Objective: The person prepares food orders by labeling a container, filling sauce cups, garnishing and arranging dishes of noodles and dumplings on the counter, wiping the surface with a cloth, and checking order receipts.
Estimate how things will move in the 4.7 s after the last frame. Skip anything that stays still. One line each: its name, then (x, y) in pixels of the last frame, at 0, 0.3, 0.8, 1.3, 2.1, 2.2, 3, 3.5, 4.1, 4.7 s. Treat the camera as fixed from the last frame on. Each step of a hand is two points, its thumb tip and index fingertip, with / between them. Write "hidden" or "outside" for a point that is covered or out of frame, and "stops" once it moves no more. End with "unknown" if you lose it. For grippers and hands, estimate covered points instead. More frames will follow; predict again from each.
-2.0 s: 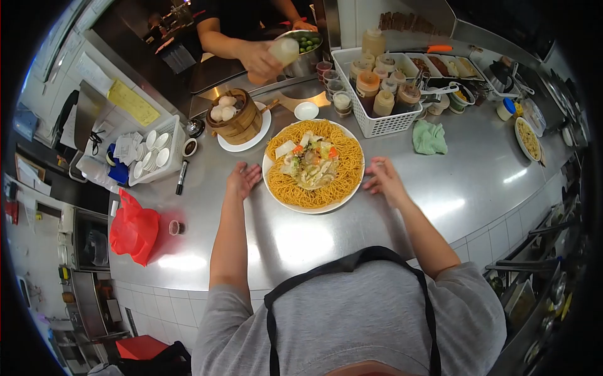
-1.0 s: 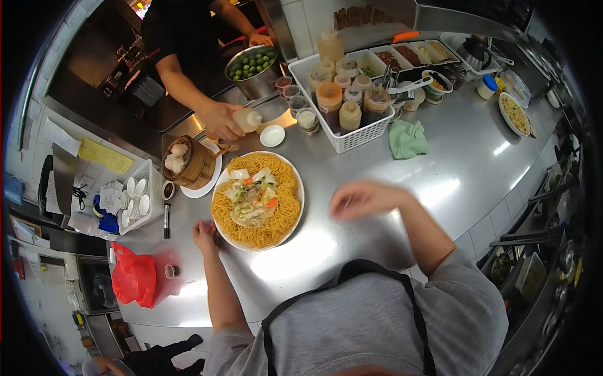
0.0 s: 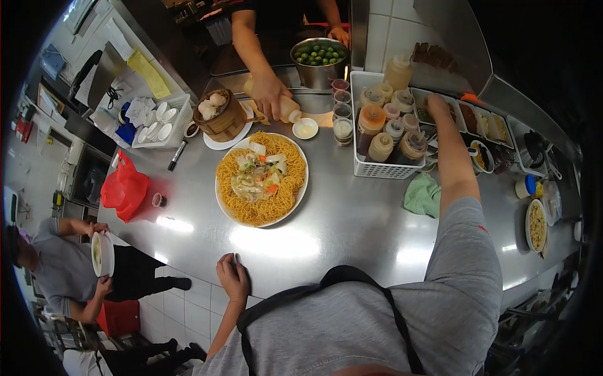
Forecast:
green cleaning cloth: (422, 196) (422, 196) (422, 196) (422, 196) (422, 196) (419, 200) (409, 208) stops
small metal tongs: (432, 141) (432, 141) (432, 141) (432, 141) (432, 141) (432, 141) (432, 141) (428, 201) (300, 123) (307, 110)
left hand: (238, 265)/(232, 257) (240, 266)/(234, 257) (241, 269)/(234, 259) (244, 272)/(240, 263) stops
right hand: (427, 107)/(429, 105) (436, 67)/(434, 65) (309, 107)/(311, 108) (316, 91)/(318, 87) (434, 186)/(440, 181) (413, 200)/(420, 193) (435, 145)/(446, 147) (443, 190)/(453, 187) (298, 132)/(301, 122) (306, 116)/(309, 109)

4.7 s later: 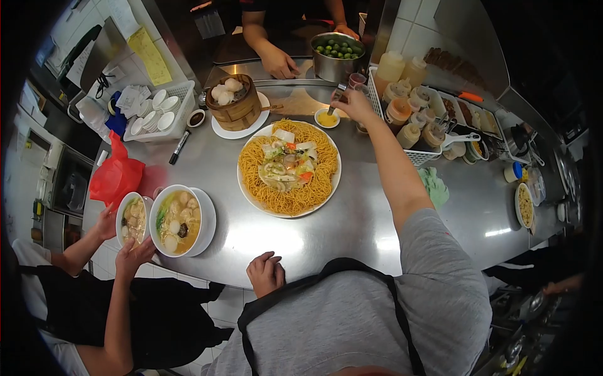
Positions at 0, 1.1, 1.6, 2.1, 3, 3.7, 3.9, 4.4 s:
green cleaning cloth: (433, 187) (433, 187) (415, 207) stops
small metal tongs: (335, 100) (456, 122) hidden hidden hidden hidden hidden hidden
larger white bowl of wonton noodle soup on a saucer: (179, 221) (179, 221) (179, 221) (179, 221) (179, 219) (223, 232) (235, 238) (288, 239)
smaller white bowl of wonton noodle soup on a saucer: (135, 222) (135, 222) (135, 222) (135, 222) (134, 207) (159, 222) (170, 226) (199, 230)
right hand: (334, 105)/(335, 99) (452, 131)/(463, 126) (413, 215)/(419, 203) (292, 221)/(288, 213) (209, 225)/(213, 212) (259, 245)/(264, 232) (273, 250)/(278, 238) (328, 236)/(327, 226)

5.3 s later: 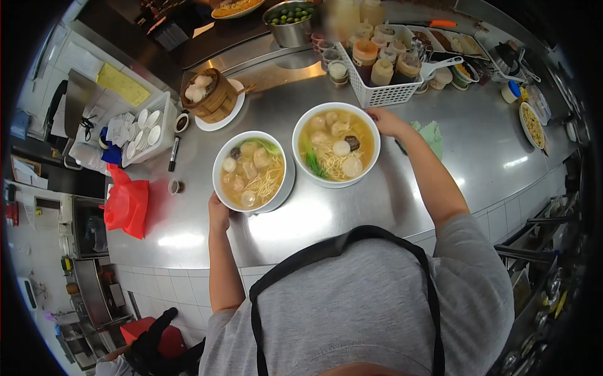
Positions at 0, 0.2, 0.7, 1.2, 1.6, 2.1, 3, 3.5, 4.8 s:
left hand: (231, 193)/(230, 186) (229, 186)/(228, 179) (202, 268)/(193, 266) (262, 309)/(258, 306) (248, 277)/(244, 274) (258, 276)/(254, 272) (263, 278)/(261, 275) (280, 263)/(276, 259) (289, 273)/(286, 270)
right hand: (365, 122)/(363, 119) (409, 109)/(409, 111) (399, 38)/(396, 36) (401, 46)/(397, 45) (400, 27)/(399, 26) (343, 122)/(334, 121) (243, 166)/(236, 161) (401, 17)/(402, 8) (423, 31)/(424, 28)

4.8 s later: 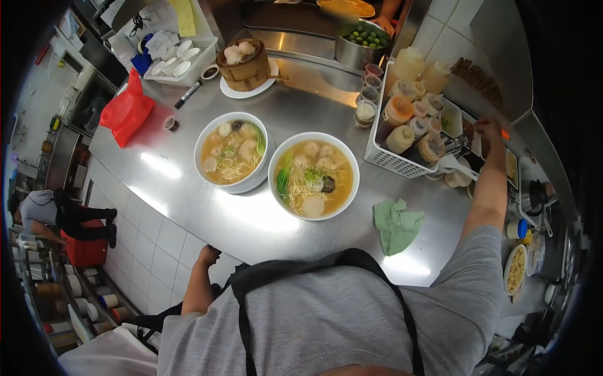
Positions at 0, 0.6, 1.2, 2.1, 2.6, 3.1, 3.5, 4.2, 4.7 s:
green cleaning cloth: (398, 226) (398, 226) (398, 226) (398, 226) (405, 217) (447, 265) (456, 258) stops
larger white bowl of wonton noodle soup on a saucer: (314, 177) (314, 177) (314, 177) (314, 177) (314, 177) (314, 177) (314, 177) (312, 155) (314, 102)
smaller white bowl of wonton noodle soup on a saucer: (233, 151) (233, 151) (233, 151) (233, 151) (233, 151) (233, 151) (233, 151) (234, 137) (244, 91)
left hand: (219, 255)/(219, 251) (223, 251)/(222, 247) (211, 261)/(210, 256) (206, 242)/(207, 238) (208, 236)/(210, 233) (212, 231)/(213, 230) (198, 240)/(198, 244) (218, 167)/(224, 168) (225, 115)/(230, 118)
right hand: (475, 126)/(477, 123) (424, 103)/(423, 97) (303, 167)/(299, 161) (258, 152)/(245, 133) (408, 222)/(410, 211) (464, 258)/(466, 256) (429, 234)/(431, 236) (327, 189)/(329, 187) (326, 134)/(329, 132)

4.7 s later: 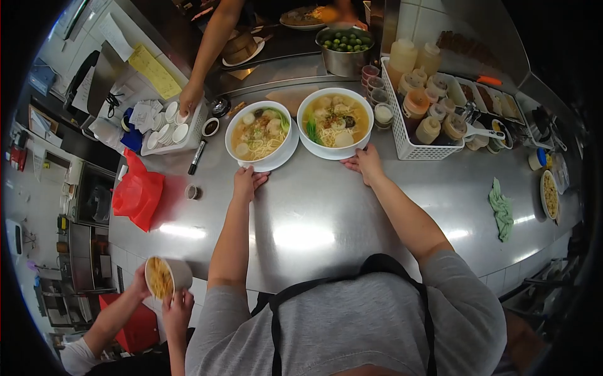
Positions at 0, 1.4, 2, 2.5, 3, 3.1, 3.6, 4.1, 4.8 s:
green cleaning cloth: (500, 209) (500, 209) (500, 209) (500, 209) (501, 202) (499, 201) (382, 195) (404, 261) (354, 282)
larger white bowl of wonton noodle soup on a saucer: (335, 122) (331, 109) stops
smaller white bowl of wonton noodle soup on a saucer: (261, 134) (260, 119) stops
paper tub of thick noodles: (167, 278) (204, 208) (327, 213) (362, 215) (362, 218) (364, 220) (367, 222) (366, 221) (354, 211)
left hand: (250, 165)/(255, 165) (168, 222)/(190, 207) (279, 218)/(300, 207) (332, 236)/(332, 221) (334, 228)/(330, 226) (338, 237)/(333, 235) (359, 189)/(355, 187) (363, 193)/(357, 192) (325, 237)/(325, 234)
right hand: (357, 149)/(357, 145) (346, 224)/(348, 219) (346, 259)/(361, 211) (372, 252)/(391, 210) (500, 211)/(506, 205) (498, 214)/(503, 209) (391, 197)/(393, 192) (398, 243)/(396, 236) (373, 256)/(374, 250)

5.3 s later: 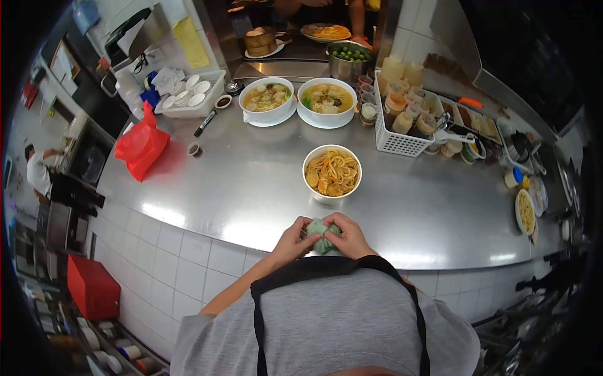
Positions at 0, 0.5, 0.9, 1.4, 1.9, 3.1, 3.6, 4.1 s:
green cleaning cloth: (323, 236) (269, 220) (286, 146) (203, 169) (224, 156) (207, 178) stops
white paper order receipts: hidden hidden hidden hidden hidden hidden (147, 50) (158, 40)
left hand: (316, 235)/(311, 224) (244, 237)/(241, 217) (180, 227)/(177, 216) (154, 213)/(153, 205) (156, 202)/(155, 195) (139, 112)/(140, 107) (144, 50)/(145, 47) (149, 41)/(156, 37)
right hand: (328, 233)/(328, 224) (282, 238)/(274, 223) (286, 145)/(284, 136) (210, 170)/(204, 167) (222, 170)/(218, 164) outside (160, 23)/(154, 24) (170, 26)/(167, 26)

